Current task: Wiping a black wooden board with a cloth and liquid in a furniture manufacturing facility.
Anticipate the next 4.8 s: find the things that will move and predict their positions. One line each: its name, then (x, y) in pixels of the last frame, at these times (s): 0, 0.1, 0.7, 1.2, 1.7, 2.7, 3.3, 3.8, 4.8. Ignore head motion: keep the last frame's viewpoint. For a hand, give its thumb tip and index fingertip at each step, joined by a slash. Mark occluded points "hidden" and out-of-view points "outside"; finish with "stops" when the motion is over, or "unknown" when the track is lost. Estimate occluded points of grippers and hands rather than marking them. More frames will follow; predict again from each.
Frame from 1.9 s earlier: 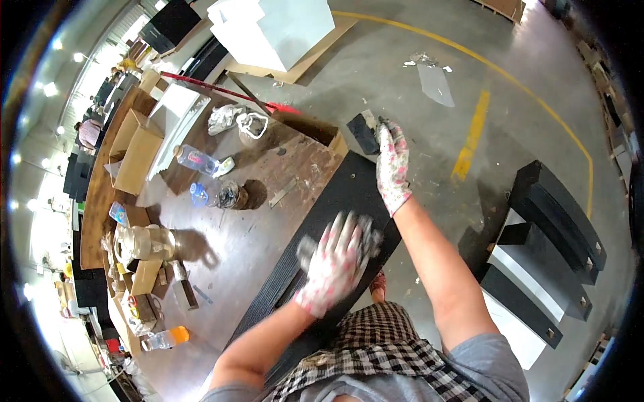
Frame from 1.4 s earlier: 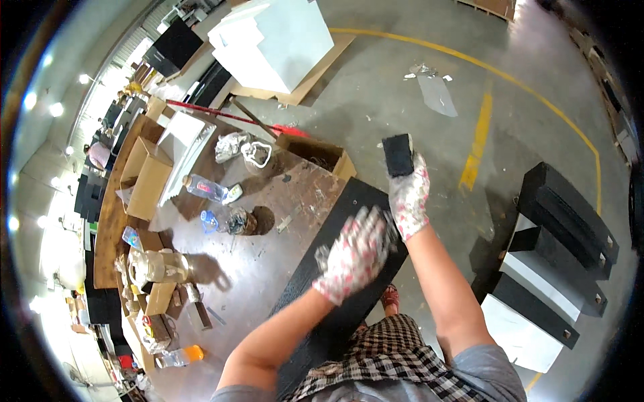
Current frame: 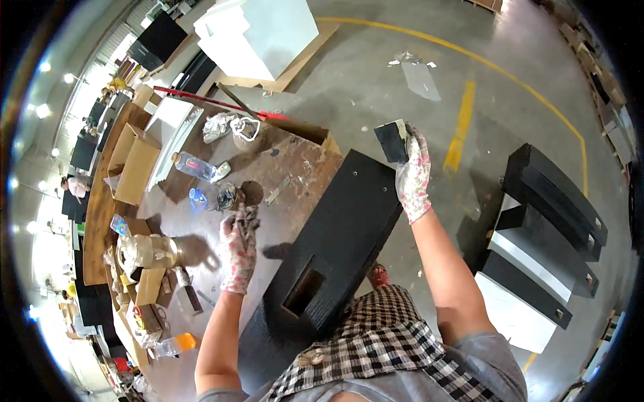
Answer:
stained gray cloth: (247, 221) (287, 239) (332, 216) (338, 177) (341, 232) (327, 228) (327, 225) (325, 229) (309, 339)
sanding block: (392, 141) (395, 144) (389, 146) (382, 148) (384, 146) (419, 172) (399, 169) (421, 185) (369, 230)
left hand: (266, 231)/(262, 210) (292, 237)/(295, 217) (332, 227)/(336, 199) (338, 196)/(341, 170) (362, 261)/(378, 233) (327, 242)/(323, 219) (329, 239)/(323, 218) (323, 239)/(318, 219) (308, 339)/(318, 327)
right hand: (413, 140)/(407, 127) (410, 142)/(408, 128) (407, 145)/(404, 131) (401, 147)/(397, 131) (403, 146)/(398, 132) (423, 182)/(424, 163) (405, 181)/(404, 165) (422, 201)/(416, 177) (370, 253)/(367, 231)

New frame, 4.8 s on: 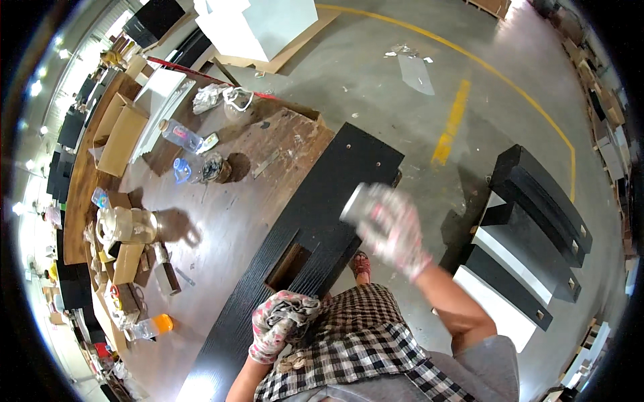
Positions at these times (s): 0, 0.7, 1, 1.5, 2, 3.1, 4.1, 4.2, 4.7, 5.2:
stained gray cloth: (294, 320) (264, 380) (277, 384) (291, 399) outside outside outside stops
sanding block: (360, 205) (291, 302) (288, 305) (259, 359) outside (229, 357) outside outside outside (184, 378)
left hand: (293, 320)/(303, 307) (261, 384)/(269, 372) (279, 391)/(283, 380) (295, 401)/(288, 389) outside outside outside outside outside/(201, 401) outside
right hand: (360, 230)/(358, 206) (299, 317)/(290, 303) (293, 319)/(288, 304) (276, 367)/(261, 365) outside (241, 366)/(228, 357) outside outside (173, 400)/(171, 401) (189, 386)/(183, 376)

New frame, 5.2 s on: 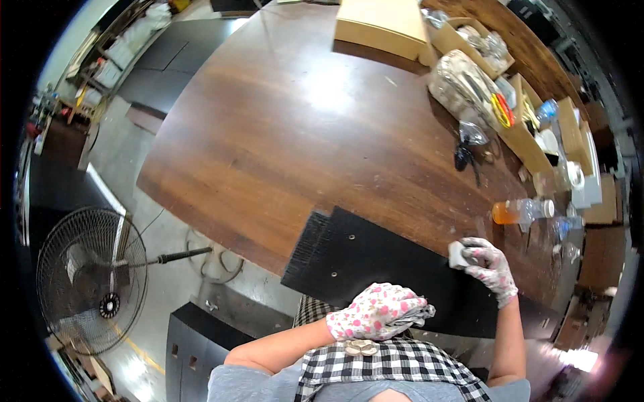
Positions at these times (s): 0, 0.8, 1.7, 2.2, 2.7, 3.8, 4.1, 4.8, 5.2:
stained gray cloth: (413, 315) (408, 305) (491, 295) (500, 293) (516, 301) (525, 297) (525, 298) (528, 301) (522, 308)
sanding block: (461, 255) (466, 261) (520, 288) (535, 294) (538, 300) (557, 308) (553, 309) (562, 260) (563, 253)
left hand: (410, 323)/(425, 303) (398, 311)/(416, 297) (485, 301)/(498, 288) (494, 296)/(507, 284) (512, 304)/(522, 293) (523, 299)/(529, 291) (523, 301)/(528, 292) (525, 304)/(533, 294) (517, 317)/(526, 302)
right hand: (465, 275)/(464, 254) (461, 274)/(466, 263) (516, 293)/(518, 290) (534, 298)/(532, 296) (535, 302)/(536, 298) (554, 309)/(555, 307) (550, 311)/(554, 306) (560, 263)/(564, 256) (537, 302)/(545, 292)

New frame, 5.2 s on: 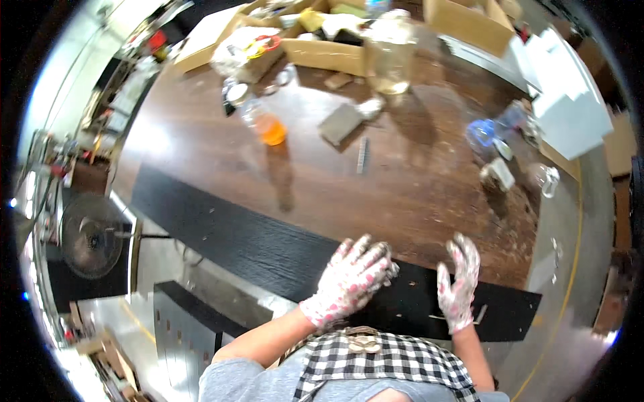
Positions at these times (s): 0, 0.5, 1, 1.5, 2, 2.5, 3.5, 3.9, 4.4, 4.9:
long black wooden board with slot: (312, 266) (312, 266) (320, 253) (288, 234) (287, 217) (299, 224) (302, 226) (342, 227) (338, 232) (335, 239)
stained gray cloth: (380, 269) (179, 201) (216, 226) (308, 269) (169, 214) (131, 193) (317, 285) (394, 304) (553, 320) (476, 326)
left hand: (375, 284)/(388, 259) (177, 197)/(174, 187) (216, 228)/(207, 212) (329, 285)/(321, 270) (166, 213)/(172, 198) (126, 187)/(129, 181) (344, 299)/(361, 263) (308, 274)/(319, 242) (300, 271)/(302, 249) (287, 282)/(285, 272)
right hand: (441, 266)/(449, 245) (389, 273)/(399, 250) (401, 269)/(409, 249) (388, 310)/(391, 294) (395, 307)/(407, 297) (399, 306)/(430, 299) (302, 295)/(320, 262) (421, 297)/(429, 288) (572, 326)/(570, 320) (471, 319)/(484, 305)

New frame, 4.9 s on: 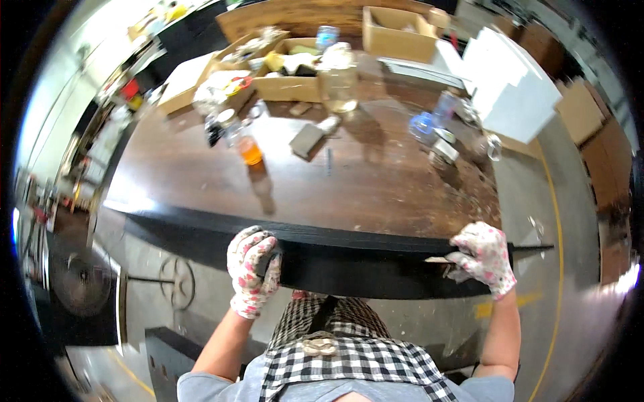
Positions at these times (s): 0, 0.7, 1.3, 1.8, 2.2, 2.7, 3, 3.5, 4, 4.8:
long black wooden board with slot: (312, 239) (210, 269) (189, 373) outside outside outside outside outside outside outside
stained gray cloth: (458, 266) (464, 303) (273, 267) (252, 235) (214, 282) (237, 317) (248, 331) (262, 348) (266, 365) (263, 369)
left hand: (276, 257)/(274, 241) (246, 277)/(259, 266) (219, 360)/(218, 351) outside outside outside outside outside outside outside
right hand: (450, 261)/(456, 244) (449, 300)/(455, 284) (245, 253)/(235, 240) (224, 237)/(229, 214) (202, 287)/(198, 276) (242, 295)/(237, 289) (251, 311)/(251, 300) (253, 350)/(255, 343) (256, 365)/(259, 358) (253, 373)/(257, 367)

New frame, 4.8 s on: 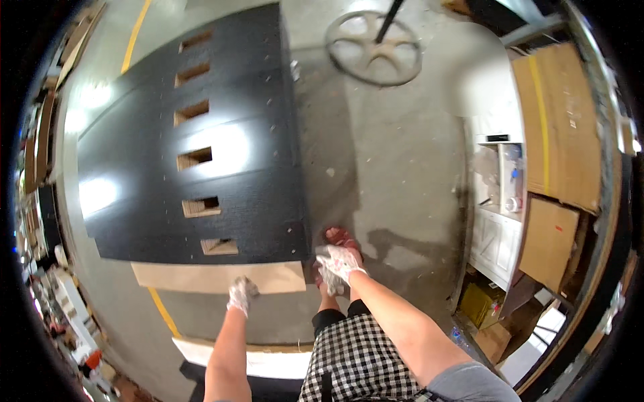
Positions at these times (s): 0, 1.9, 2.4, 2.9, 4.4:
long black wooden board with slot: hidden (547, 294) (561, 311) (546, 318) (523, 275)
stained gray cloth: (332, 276) (576, 312) (614, 258) (600, 260) (581, 335)
left hand: (240, 283)/(242, 287) (614, 151)/(617, 140) unknown
right hand: (312, 261)/(319, 256) (574, 318)/(578, 317) (613, 264)/(615, 259) (598, 263)/(600, 263) (578, 342)/(580, 335)

